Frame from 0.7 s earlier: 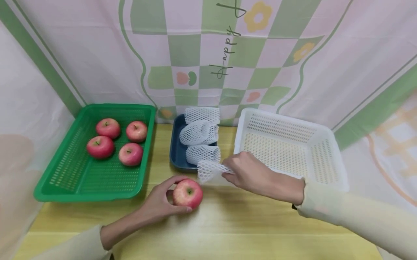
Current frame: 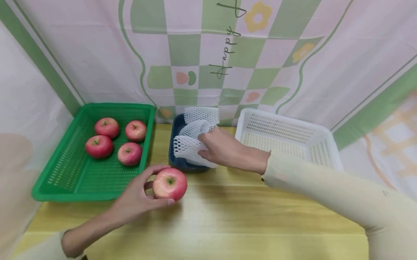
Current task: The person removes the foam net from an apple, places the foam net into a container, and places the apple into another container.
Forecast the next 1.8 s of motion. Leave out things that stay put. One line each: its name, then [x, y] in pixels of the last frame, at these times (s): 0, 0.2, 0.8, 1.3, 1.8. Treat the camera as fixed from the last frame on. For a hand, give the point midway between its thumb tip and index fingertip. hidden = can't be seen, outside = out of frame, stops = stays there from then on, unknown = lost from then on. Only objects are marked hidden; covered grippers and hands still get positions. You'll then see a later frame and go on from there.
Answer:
red apple: [170, 185] [162, 180] [136, 164] [123, 162] hidden
left hand: [181, 184] [172, 177] [147, 159] [133, 158] unknown
right hand: [212, 151] [206, 148] [199, 149] [200, 139] unknown

